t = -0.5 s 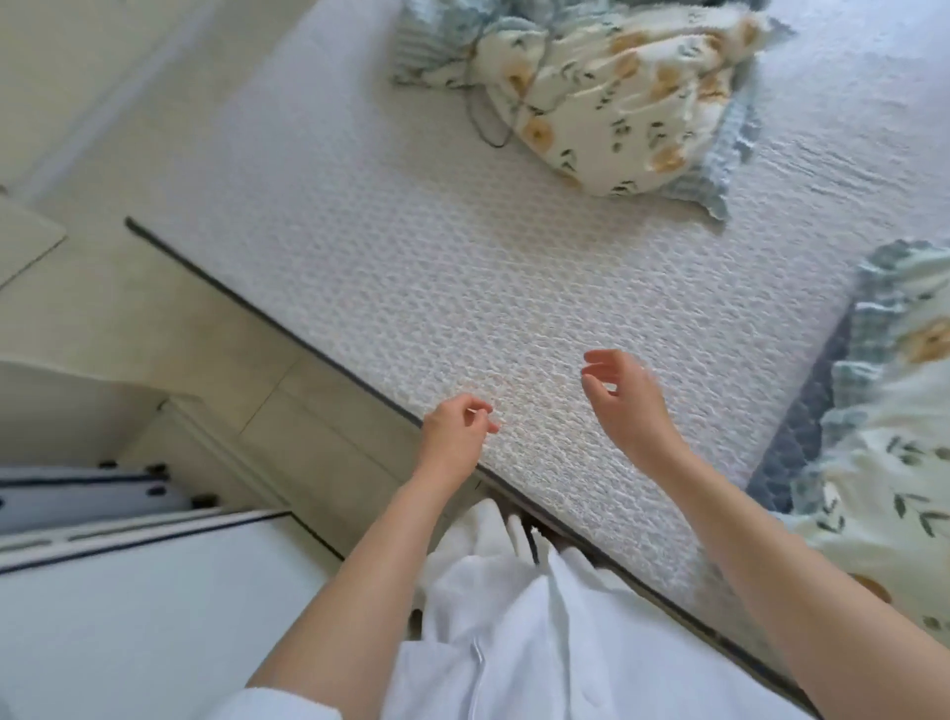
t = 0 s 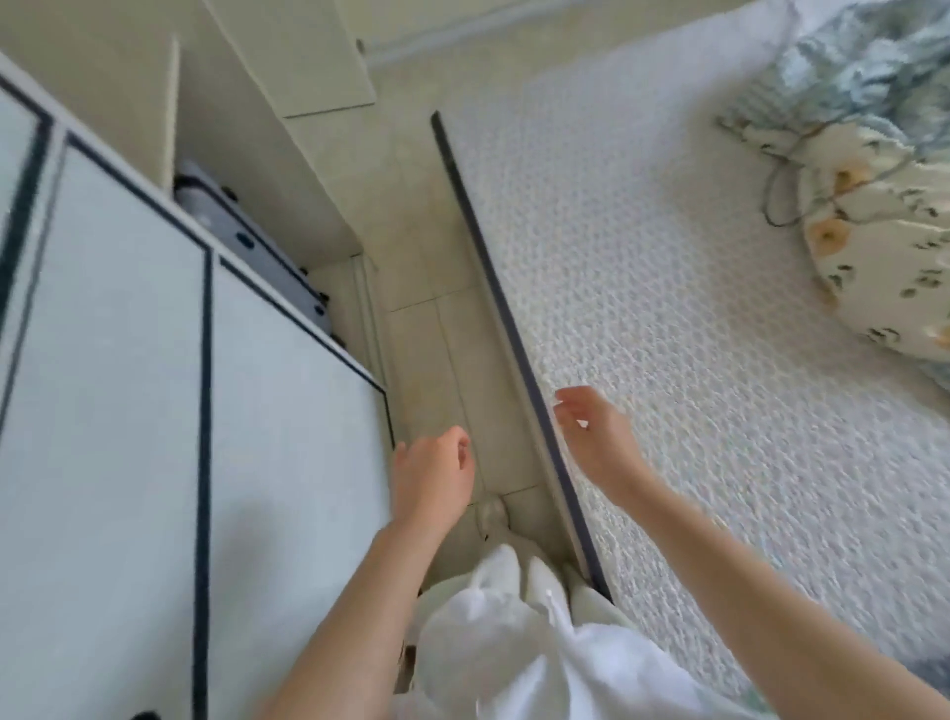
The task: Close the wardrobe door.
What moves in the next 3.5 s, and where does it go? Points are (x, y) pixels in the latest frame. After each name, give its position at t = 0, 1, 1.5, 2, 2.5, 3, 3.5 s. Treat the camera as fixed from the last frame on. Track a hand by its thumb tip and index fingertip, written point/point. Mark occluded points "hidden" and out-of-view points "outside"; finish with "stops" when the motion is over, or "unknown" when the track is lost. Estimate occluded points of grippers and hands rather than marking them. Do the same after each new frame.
white sliding wardrobe door with black trim: (148, 430) outside outside outside (14, 102) (39, 47) (58, 37)
left hand: (460, 446)/(467, 442) (169, 412)/(156, 370) (140, 349)/(139, 317) (164, 249)/(153, 219) (166, 154)/(156, 127) (167, 92)/(159, 68) (181, 92)/(160, 42)
right hand: (564, 406)/(556, 398) (67, 186)/(122, 197) (57, 157)/(111, 157) (79, 80)/(118, 91) outside/(126, 20) outside outside

